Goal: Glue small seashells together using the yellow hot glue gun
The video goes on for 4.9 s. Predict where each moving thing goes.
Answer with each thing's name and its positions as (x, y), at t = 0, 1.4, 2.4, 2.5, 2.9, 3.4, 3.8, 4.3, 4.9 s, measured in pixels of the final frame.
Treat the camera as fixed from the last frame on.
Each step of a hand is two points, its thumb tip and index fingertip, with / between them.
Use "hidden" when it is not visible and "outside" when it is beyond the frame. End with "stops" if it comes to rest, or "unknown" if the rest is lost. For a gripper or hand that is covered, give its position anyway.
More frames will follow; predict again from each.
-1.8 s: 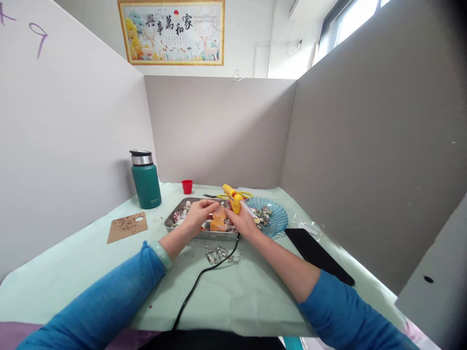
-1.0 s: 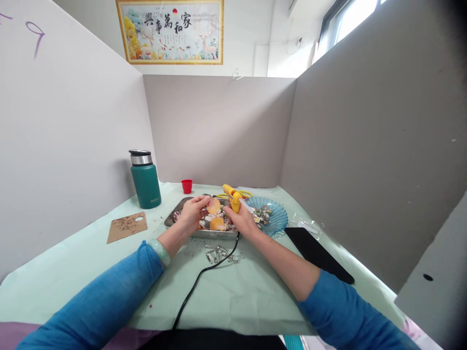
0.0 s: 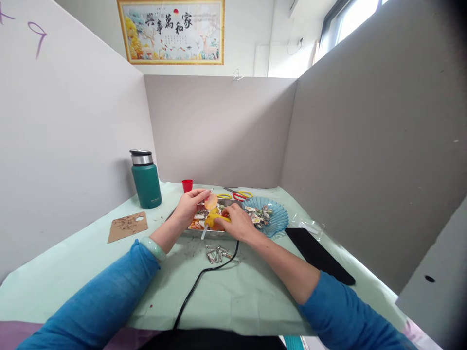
orange seashell craft piece: (211, 201) (225, 199) (224, 201) (219, 198) (219, 197) (222, 196) (221, 197) (220, 198) (218, 195)
left hand: (210, 192)/(211, 193) (219, 204)/(222, 202) (224, 210)/(221, 197) (222, 207)/(215, 192) (221, 206)/(214, 193) (220, 203)/(217, 196) (219, 203)/(217, 199) (221, 205)/(218, 199) (218, 201)/(219, 202)
right hand: (217, 217)/(222, 215) (229, 199)/(224, 205) (225, 204)/(223, 210) (226, 203)/(222, 210) (223, 205)/(222, 210) (226, 202)/(226, 208) stops

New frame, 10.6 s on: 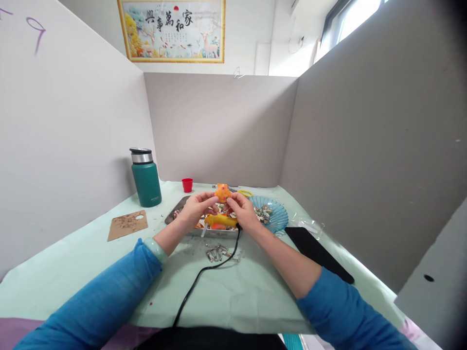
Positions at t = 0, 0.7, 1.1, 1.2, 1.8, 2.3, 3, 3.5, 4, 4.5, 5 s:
yellow hot glue gun: (218, 220) (216, 215) (225, 200) (232, 190) (228, 197) stops
orange seashell craft piece: (223, 193) (208, 188) (198, 185) (200, 188) (204, 191) stops
left hand: (219, 199)/(220, 198) (207, 191)/(206, 193) (199, 189)/(198, 190) (200, 190)/(198, 192) (205, 193)/(202, 195) stops
right hand: (227, 199)/(227, 202) (218, 225)/(224, 214) (223, 205)/(227, 201) (226, 199)/(229, 197) (224, 206)/(224, 213) (223, 208)/(222, 211) (223, 208)/(221, 210) (223, 209)/(221, 210) (224, 208)/(223, 210) (223, 208)/(222, 211) (222, 209)/(223, 214)

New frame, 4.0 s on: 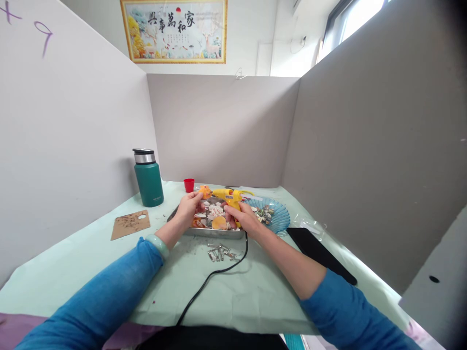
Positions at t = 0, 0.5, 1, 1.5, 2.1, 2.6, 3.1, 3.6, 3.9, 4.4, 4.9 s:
right hand: (225, 207)/(224, 210) (224, 208)/(223, 211) (224, 209)/(224, 214) (224, 208)/(226, 215) (223, 209)/(227, 219) (223, 209)/(228, 220) (223, 209)/(228, 219) (222, 208)/(228, 219) (223, 208)/(228, 218) (223, 209)/(228, 218) (222, 208)/(223, 210)

